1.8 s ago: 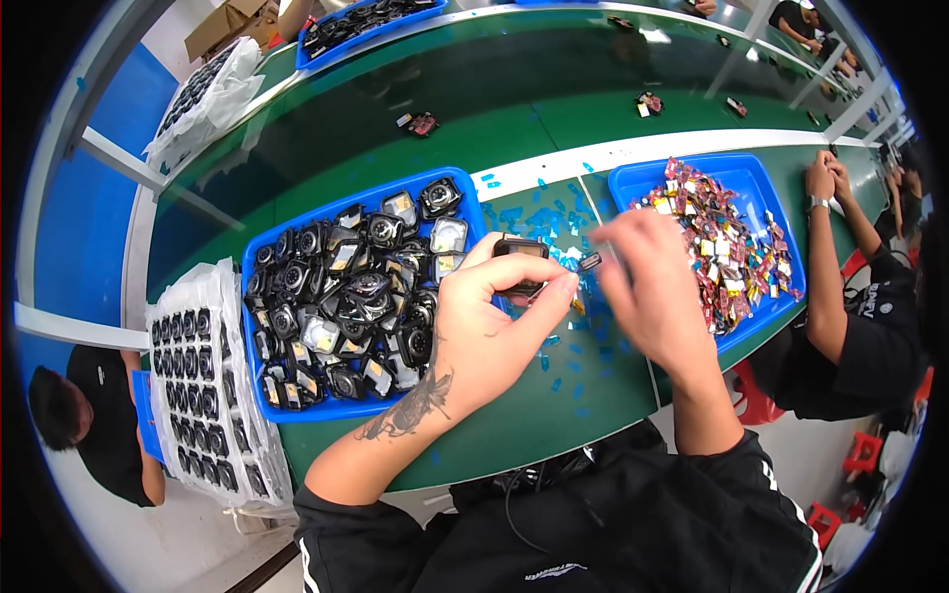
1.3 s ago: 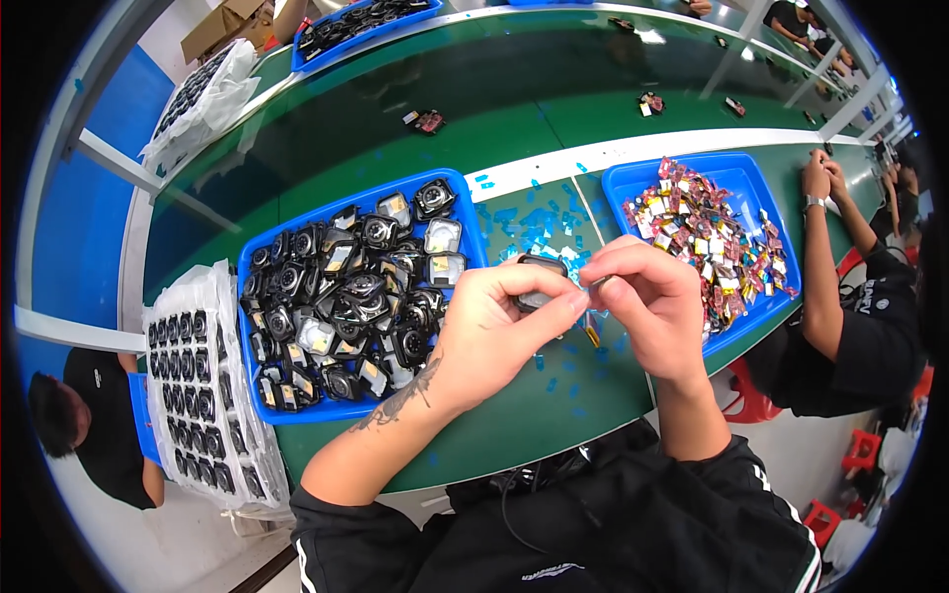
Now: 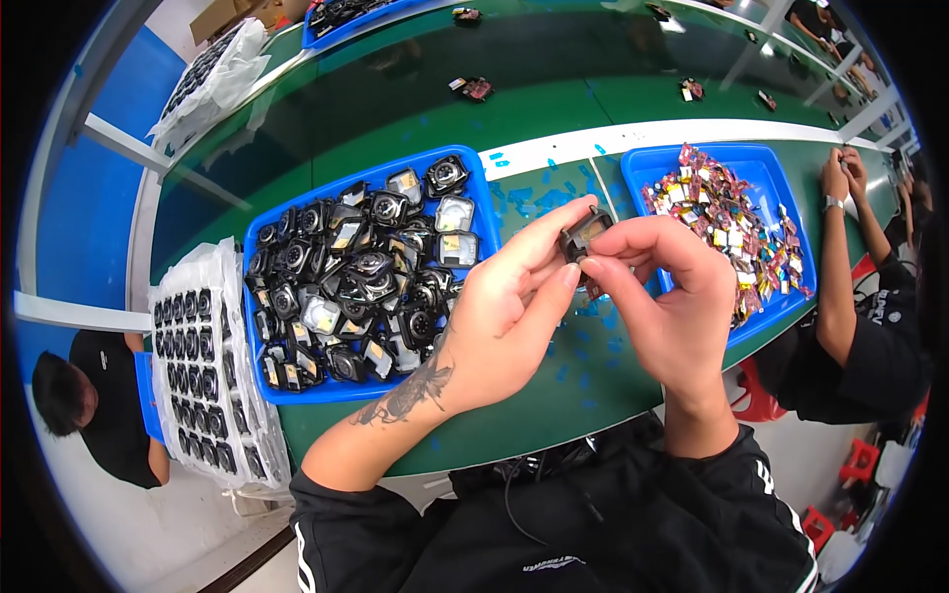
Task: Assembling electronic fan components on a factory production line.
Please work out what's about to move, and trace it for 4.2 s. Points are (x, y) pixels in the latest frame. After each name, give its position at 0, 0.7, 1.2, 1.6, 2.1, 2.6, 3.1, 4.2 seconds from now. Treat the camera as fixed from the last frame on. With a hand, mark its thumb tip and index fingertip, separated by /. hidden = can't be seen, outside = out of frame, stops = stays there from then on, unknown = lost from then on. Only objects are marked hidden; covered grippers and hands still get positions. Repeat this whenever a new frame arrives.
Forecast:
black square housing: (586, 233) (591, 235) (600, 247) (569, 223) (582, 248) (586, 237) (590, 259) (517, 99)
red circuit board with battery: (593, 286) (588, 281) (592, 286) (588, 272) (608, 290) (610, 276) (604, 268) (510, 104)
black square housing: (457, 249) (457, 249) (457, 249) (457, 249) (457, 249) (457, 249) (457, 249) (477, 223)
left hand: (575, 274)/(580, 204) (579, 282)/(585, 211) (581, 291)/(589, 226) (560, 254)/(545, 178) (571, 291)/(597, 265) (587, 300)/(606, 244) (583, 287)/(603, 221) (470, 221)/(459, 207)
right hand: (596, 263)/(599, 244) (594, 265)/(596, 251) (600, 268)/(629, 271) (615, 280)/(623, 245) (626, 279)/(635, 274) (617, 283)/(637, 243) (607, 278)/(636, 231) (514, 91)/(531, 75)

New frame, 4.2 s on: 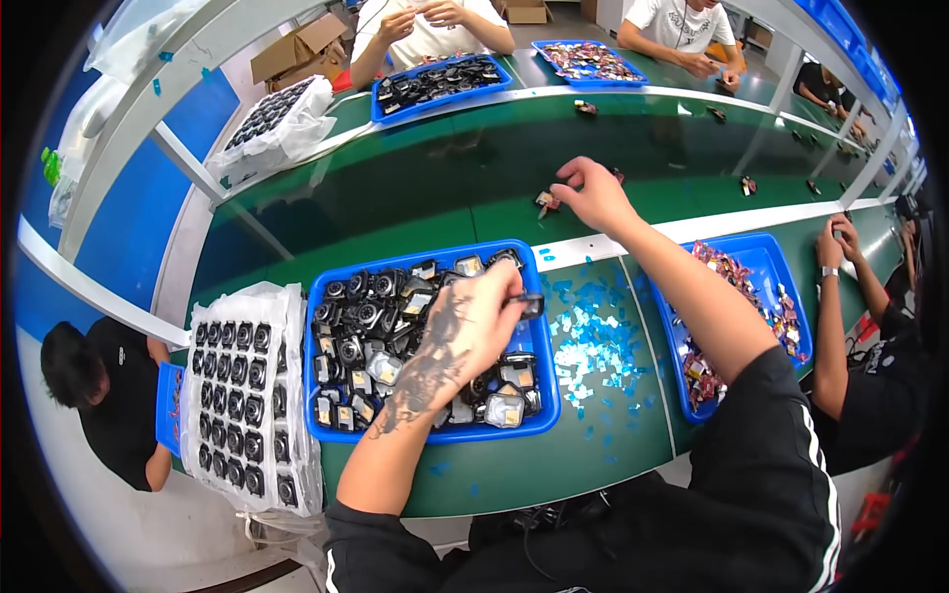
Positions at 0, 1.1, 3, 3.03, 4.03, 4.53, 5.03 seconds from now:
black square housing: (553, 200) (603, 204) stops
red circuit board with battery: (546, 203) (609, 202) stops
black square housing: (525, 305) (551, 294) (594, 338) (594, 338) (568, 308) (591, 303) (595, 305)
red circuit board with battery: hidden (661, 286) (628, 353) (628, 353) (649, 346) (598, 348) (600, 358)
left hand: (516, 304)/(508, 291) (553, 295)/(559, 269) (617, 366)/(618, 356) (615, 364)/(617, 355) (574, 323)/(586, 284) (586, 333)/(588, 279) (590, 338)/(597, 289)
right hand: (551, 193)/(564, 179) (667, 299)/(673, 288) (626, 344)/(634, 338) (626, 343)/(634, 336) (660, 335)/(661, 322) (600, 326)/(604, 314) (599, 325)/(606, 315)

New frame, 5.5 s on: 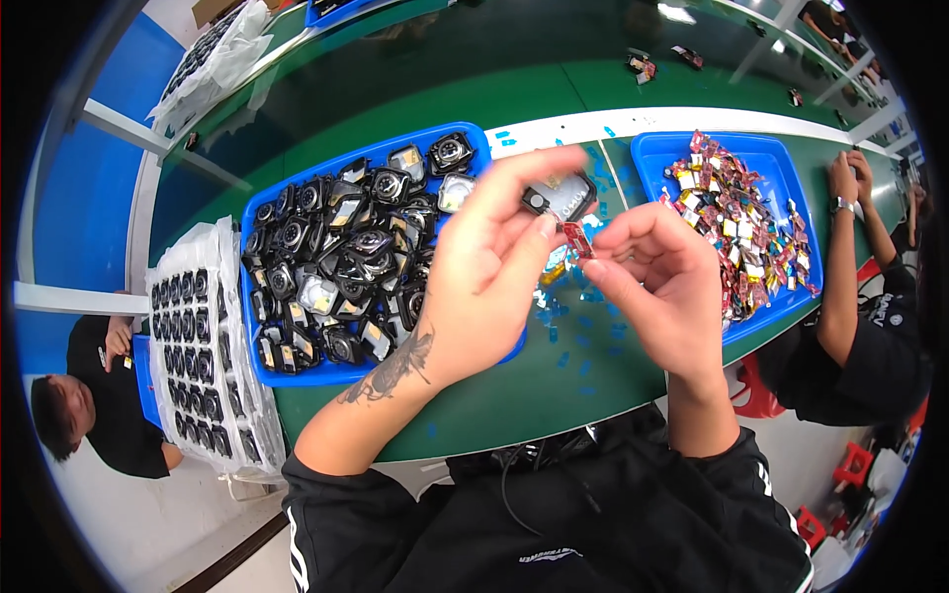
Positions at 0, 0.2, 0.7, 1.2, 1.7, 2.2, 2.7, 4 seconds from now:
black square housing: (560, 196) (559, 191) (566, 212) (567, 251) (574, 236) (578, 231) (580, 134) (643, 64)
red circuit board with battery: (575, 240) (587, 240) (592, 259) (608, 267) (608, 245) (599, 236) (587, 144) (649, 69)
black square housing: (455, 193) (455, 193) (455, 193) (455, 193) (455, 193) (455, 193) hidden (529, 199)
left hand: (548, 223)/(562, 155) (551, 245)/(586, 211) (568, 262)/(594, 220) (581, 291)/(593, 271) (584, 278)/(594, 209) (585, 270)/(572, 182) (503, 201)/(498, 135) (541, 206)/(533, 156)
right hand: (589, 269)/(602, 237) (604, 260)/(612, 240) (612, 263)/(609, 233) (625, 273)/(628, 259) (610, 254)/(633, 222) (597, 251)/(625, 212) (596, 141)/(594, 99) (689, 238)/(686, 223)

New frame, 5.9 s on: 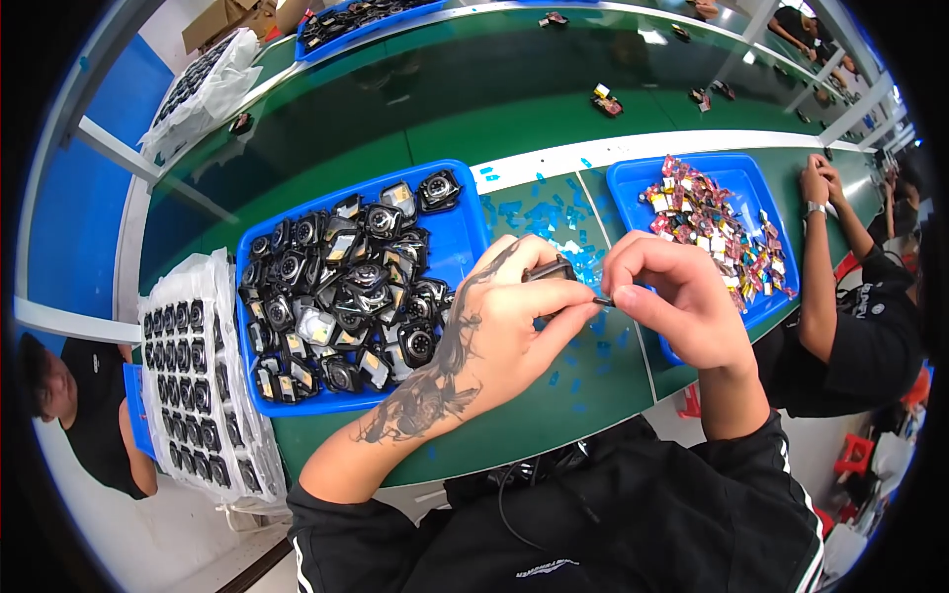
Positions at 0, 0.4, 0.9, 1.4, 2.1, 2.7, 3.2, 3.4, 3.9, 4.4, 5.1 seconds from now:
black square housing: (549, 274) (538, 276) (534, 238) (566, 228) (576, 234) (568, 243) (560, 231) (573, 239) (577, 258) (582, 281) (560, 264)
red circuit board with battery: (603, 301) (600, 280) (609, 264) (561, 289) (579, 298) (572, 301) (572, 270) (591, 286) (598, 296) (604, 292) (575, 267)
left hand: (583, 315)/(583, 297) (569, 293)/(570, 275) (546, 261)/(538, 201) (557, 265)/(563, 206) (562, 274)/(568, 215) (552, 283)/(554, 218) (545, 251)/(537, 196) (555, 285)/(583, 257) (569, 298)/(592, 263) (573, 312)/(573, 305) (569, 291)/(555, 215)
right hand: (619, 293)/(618, 297) (610, 261)/(604, 226) (624, 263)/(617, 242) (574, 254)/(577, 243) (578, 257)/(582, 254) (585, 266)/(590, 265) (582, 298)/(592, 257) (607, 265)/(610, 240) (619, 292)/(614, 281) (611, 297)/(614, 277) (579, 285)/(592, 227)

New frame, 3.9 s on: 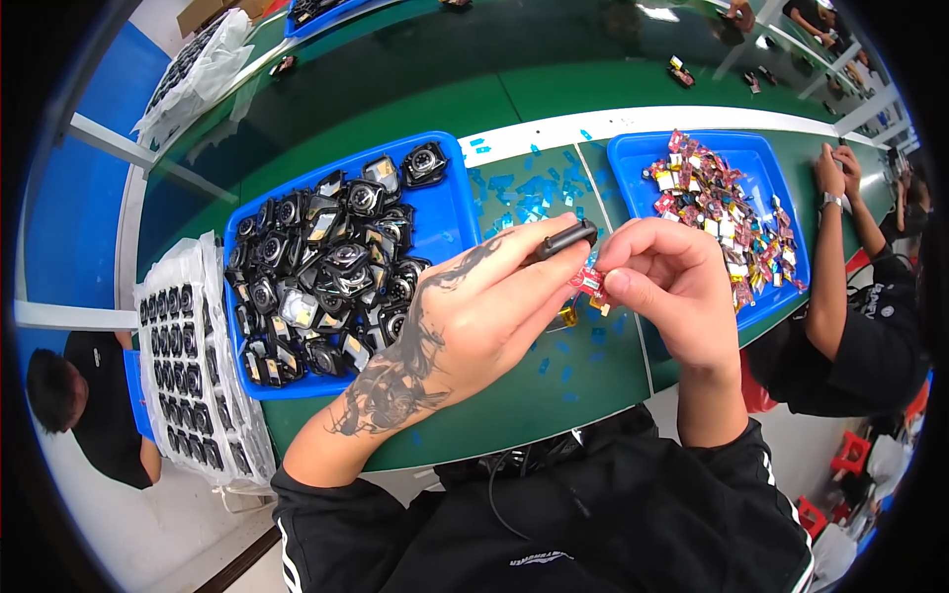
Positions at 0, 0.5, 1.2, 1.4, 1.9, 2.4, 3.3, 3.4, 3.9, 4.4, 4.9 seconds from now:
black square housing: (564, 240) (571, 264) (552, 244) (604, 212) (538, 142) (171, 360) (148, 289) (130, 277) hidden hidden hidden
red circuit board with battery: (589, 282) (596, 277) (566, 248) (613, 215) (555, 143) (180, 360) (159, 288) (139, 276) hidden hidden hidden
left hand: (556, 282)/(582, 245) (562, 296)/(564, 289) (558, 274)/(544, 191) (594, 248)/(601, 204) (556, 163)/(527, 115) (181, 372)/(160, 341) (147, 309)/(135, 271) (131, 300)/(119, 257) unknown
right hand: (611, 278)/(607, 265) (603, 283)/(607, 261) (571, 267)/(586, 204) (620, 241)/(630, 183) (629, 194)/(635, 141) (644, 512)/(485, 378) (731, 508)/(607, 436) (650, 444)/(598, 395) (580, 441)/(571, 421) (614, 430)/(617, 408) (798, 404)/(802, 375)

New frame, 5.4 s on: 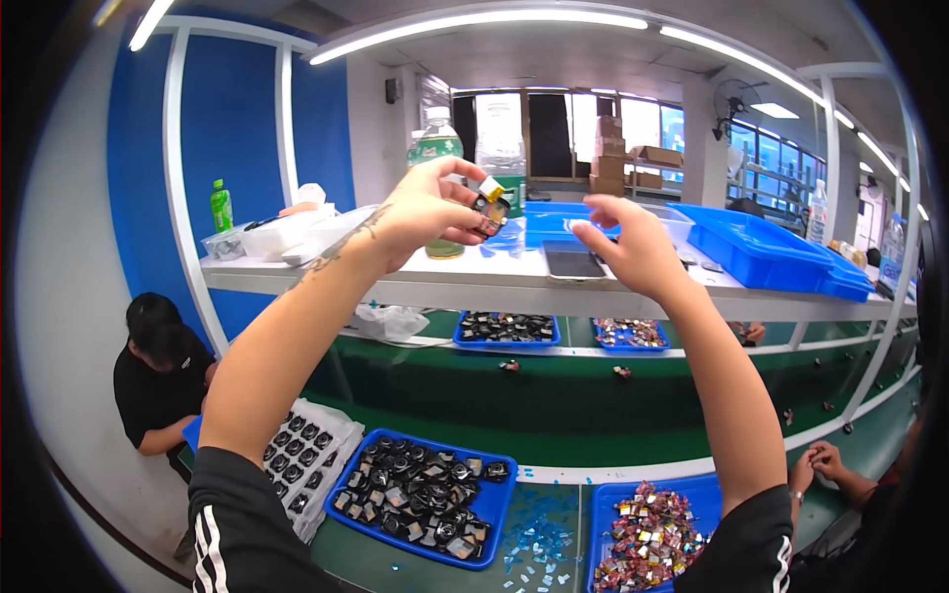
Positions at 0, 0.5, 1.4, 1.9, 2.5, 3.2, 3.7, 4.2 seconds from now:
black square housing: (491, 211) (401, 250) (489, 225) hidden hidden hidden hidden hidden
red circuit board with battery: (488, 225) (398, 263) (491, 233) hidden hidden hidden hidden hidden
clear water bottle with green label: (501, 166) (494, 180) (460, 175) (460, 175) hidden hidden hidden hidden
black square housing: (495, 471) (495, 471) (495, 471) (495, 471) (495, 471) (502, 474) (528, 507) (523, 508)
red circuit board with battery: hidden hidden hidden hidden hidden (623, 521) (601, 510) (547, 535)
left hand: (484, 220)/(482, 183) (393, 250)/(393, 219) (488, 230)/(479, 203) (535, 218)/(542, 202) (518, 362)/(518, 355) (497, 467)/(513, 449) (537, 508)/(550, 497) (536, 543)/(539, 534)
right hand: (575, 232)/(591, 211) (482, 225)/(525, 187) (549, 206)/(574, 203) (683, 515)/(695, 474) (633, 572)/(635, 552) (632, 531)/(634, 522) (619, 512)/(620, 508) (552, 533)/(551, 526)

